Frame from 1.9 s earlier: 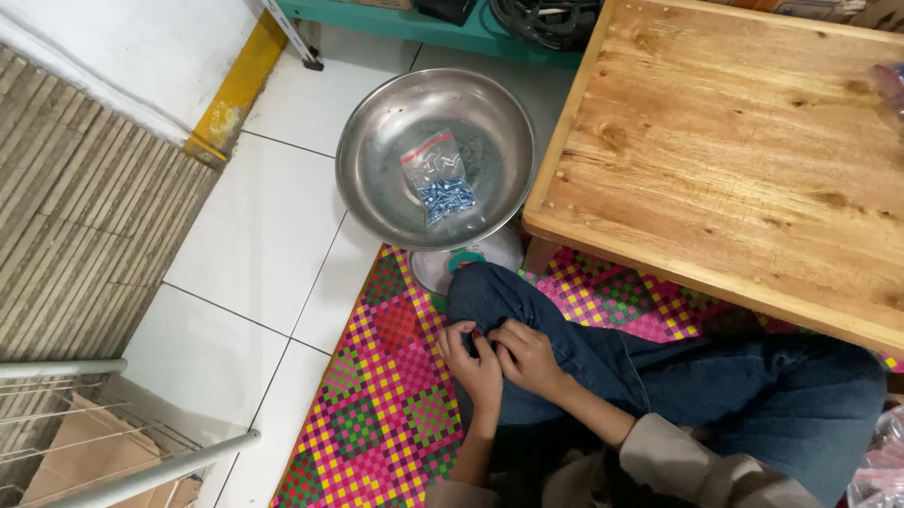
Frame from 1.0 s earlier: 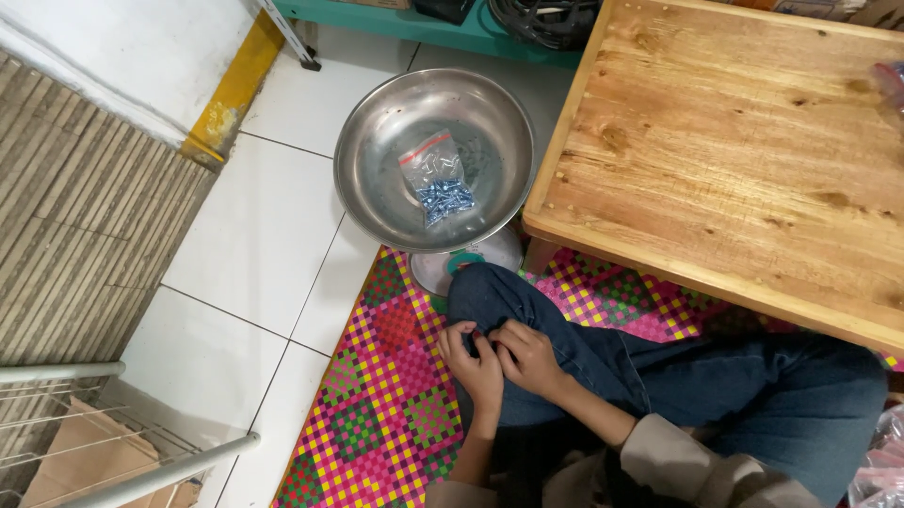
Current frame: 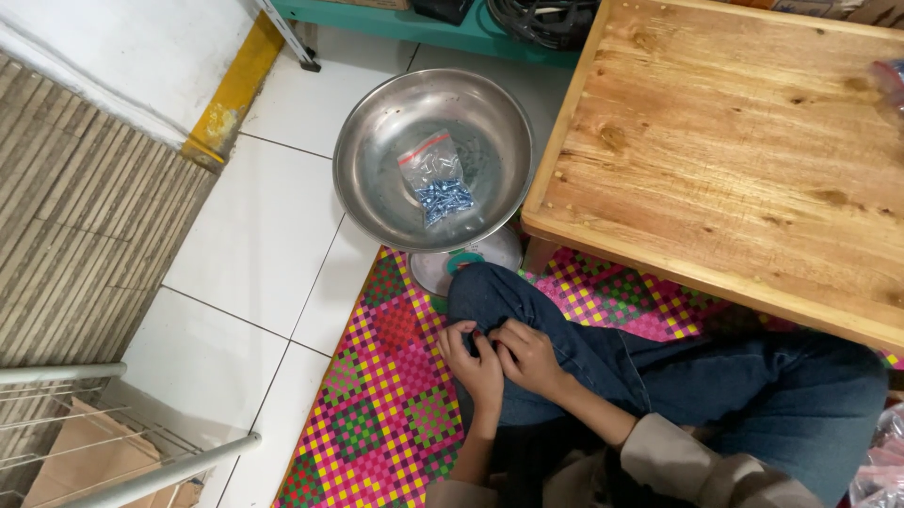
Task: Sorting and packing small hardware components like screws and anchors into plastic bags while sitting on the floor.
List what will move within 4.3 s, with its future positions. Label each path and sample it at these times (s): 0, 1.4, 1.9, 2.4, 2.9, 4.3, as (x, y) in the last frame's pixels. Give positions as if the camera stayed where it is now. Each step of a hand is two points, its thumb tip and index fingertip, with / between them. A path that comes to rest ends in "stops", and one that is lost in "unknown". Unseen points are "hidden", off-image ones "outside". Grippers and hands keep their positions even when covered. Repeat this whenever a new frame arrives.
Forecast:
zip bag of small blue screws: (436, 181) (436, 181) (436, 181) (436, 181) (436, 181) (429, 154)
left hand: (473, 337)/(477, 329) (473, 337)/(475, 328) (474, 337)/(476, 328) (474, 338)/(474, 328) (468, 323)/(472, 309) (415, 170)/(412, 176)
right hand: (501, 338)/(486, 338) (500, 338)/(486, 338) (500, 338)/(486, 338) (500, 341)/(488, 343) (507, 326)/(496, 327) (451, 142)/(451, 144)

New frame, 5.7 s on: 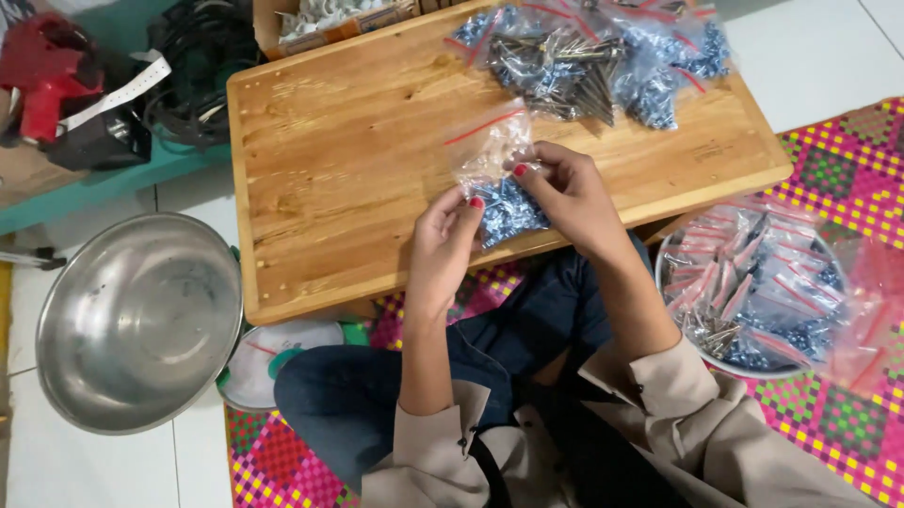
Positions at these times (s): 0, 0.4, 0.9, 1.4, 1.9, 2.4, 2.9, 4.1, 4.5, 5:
zip bag of small blue screws: (497, 176) (679, 190) (837, 281) (801, 362) (775, 360) (776, 350) (783, 344) (767, 358) stops
left hand: (478, 203)/(475, 185) (630, 208)/(627, 192) (779, 295)/(781, 274) (751, 365)/(764, 362) (730, 371)/(733, 362) (738, 363)/(740, 352) (741, 372)/(757, 351) (518, 348)/(527, 348) (485, 357)/(495, 357) (490, 356)/(499, 357)
right hand: (515, 170)/(507, 169) (670, 208)/(670, 184) (810, 292)/(818, 272) (768, 383)/(781, 361) (752, 374)/(752, 370) (746, 367)/(762, 362) (760, 362)/(762, 363) (559, 327)/(553, 328) (558, 262)/(545, 265) (520, 53)/(555, 21)

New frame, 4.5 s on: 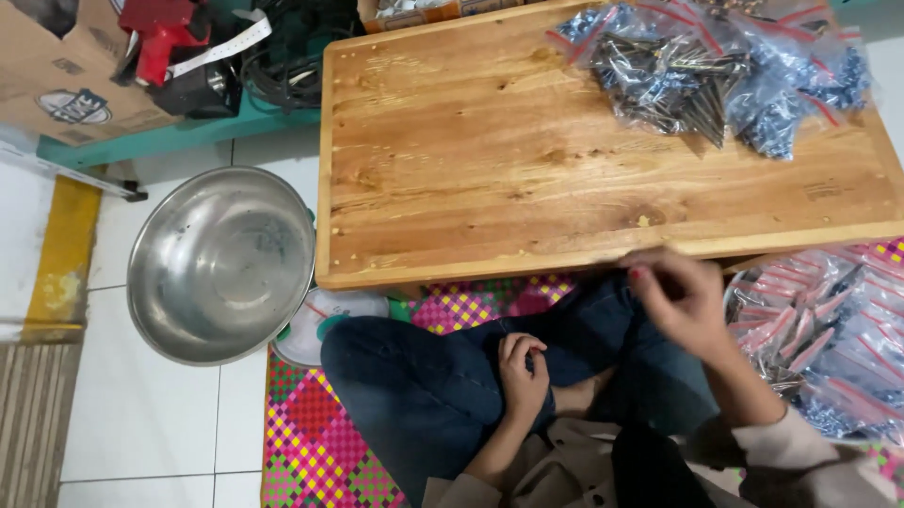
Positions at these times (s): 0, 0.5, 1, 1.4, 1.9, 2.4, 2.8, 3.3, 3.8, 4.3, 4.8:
zip bag of long silver screws: (613, 59) (613, 59) (618, 59) (610, 62) (575, 118) (538, 186) (483, 205) (329, 242) (247, 260) stops
left hand: (533, 350)/(544, 352) (537, 350)/(547, 353) (538, 350)/(547, 352) (537, 349)/(546, 351) (549, 341)/(555, 327) (532, 208)/(517, 189) (469, 222)/(461, 204) (314, 264)/(311, 251) (226, 291)/(226, 277) (230, 281)/(226, 273) (236, 278)/(230, 279)
right hand: (639, 267)/(624, 268) (633, 44)/(679, 14) (639, 67)/(648, 46) (631, 62)/(643, 65) (593, 135)/(599, 115) (546, 193)/(540, 169) (497, 205)/(487, 195) (335, 238)/(322, 237) (272, 243)/(252, 244) (265, 245)/(256, 244) (265, 261)/(265, 254)

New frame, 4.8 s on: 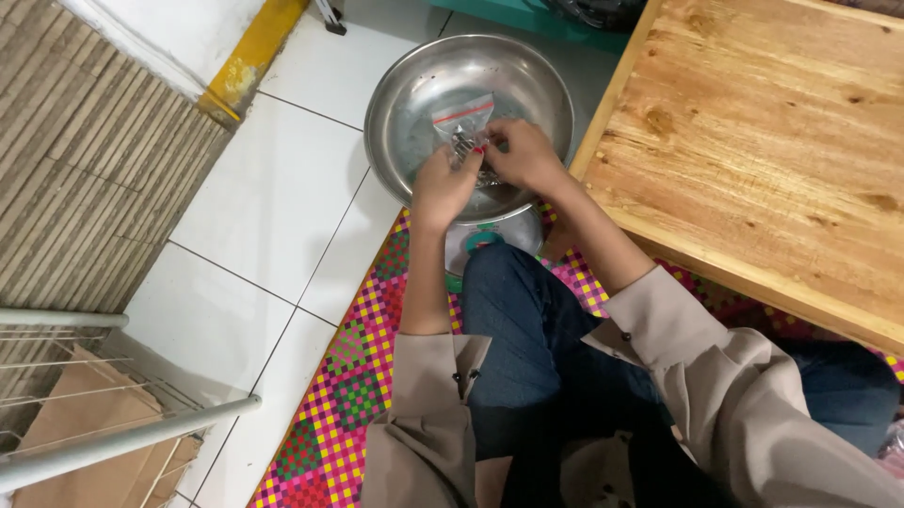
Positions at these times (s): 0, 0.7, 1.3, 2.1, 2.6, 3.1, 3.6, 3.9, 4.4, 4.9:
left hand: (487, 148)/(454, 147) (483, 162)/(462, 137) (499, 312)/(497, 302) (497, 320)/(496, 309) stops
right hand: (484, 148)/(480, 142) (503, 127)/(496, 97) (537, 310)/(522, 302) (538, 319)/(522, 309) stops

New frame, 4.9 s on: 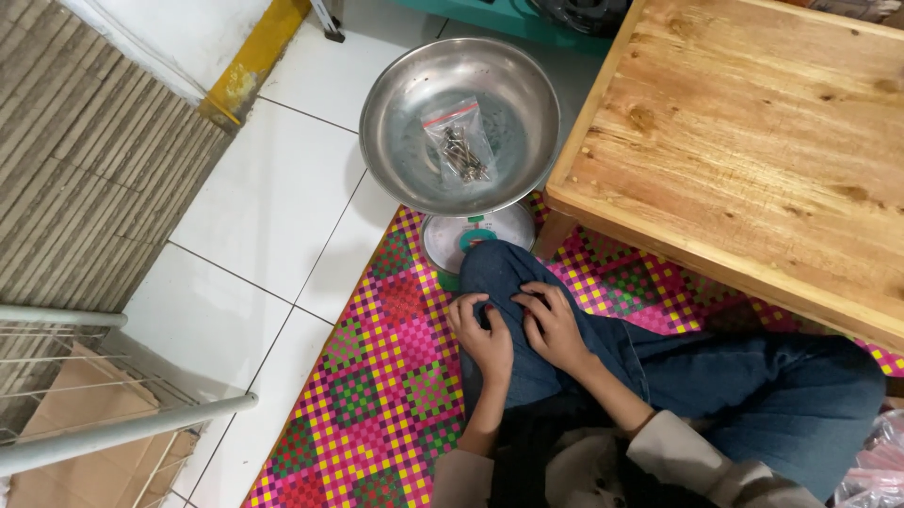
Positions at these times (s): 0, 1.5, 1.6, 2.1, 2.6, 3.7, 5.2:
zip bag of long silver screws: (460, 144) (460, 144) (460, 144) (460, 144) (460, 144) (456, 134) (621, 125)
left hand: (487, 310)/(487, 301) (486, 308)/(487, 300) (486, 308)/(488, 300) (486, 308)/(487, 299) (485, 309)/(485, 300) (450, 139)/(437, 147) (595, 137)/(589, 123)
right hand: (530, 310)/(512, 299) (531, 310)/(511, 299) (531, 310)/(511, 299) (528, 312)/(510, 300) (529, 311)/(511, 299) (479, 142)/(493, 139) (644, 137)/(631, 110)

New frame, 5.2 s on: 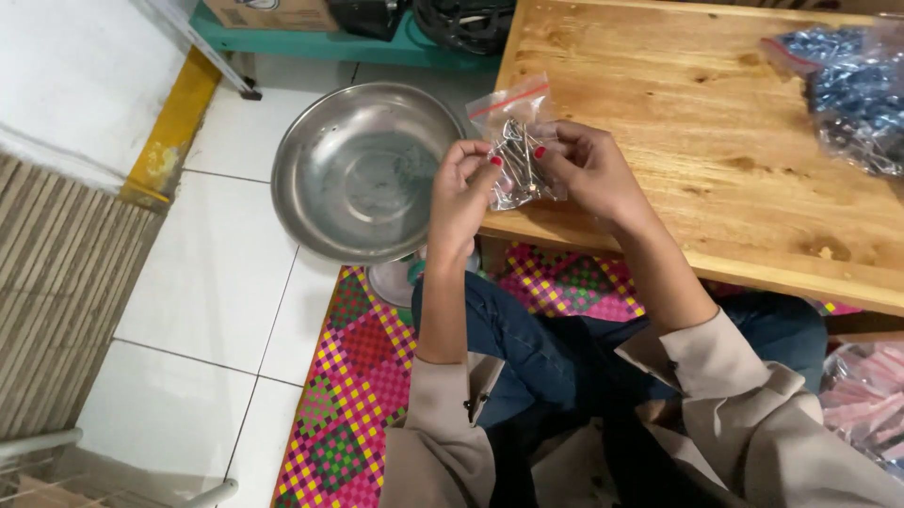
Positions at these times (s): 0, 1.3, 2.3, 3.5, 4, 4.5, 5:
zip bag of long silver screws: (517, 147) outside (876, 455) (880, 442) (876, 437) (885, 438) (879, 433)
left hand: (497, 163)/(490, 150) outside (873, 446)/(879, 444) (893, 463)/(891, 456) (899, 456)/(901, 450) outside outside
right hand: (540, 155)/(522, 132) outside outside (882, 462)/outside (858, 448)/(890, 459) (866, 451)/(893, 455) (859, 452)/(898, 450)

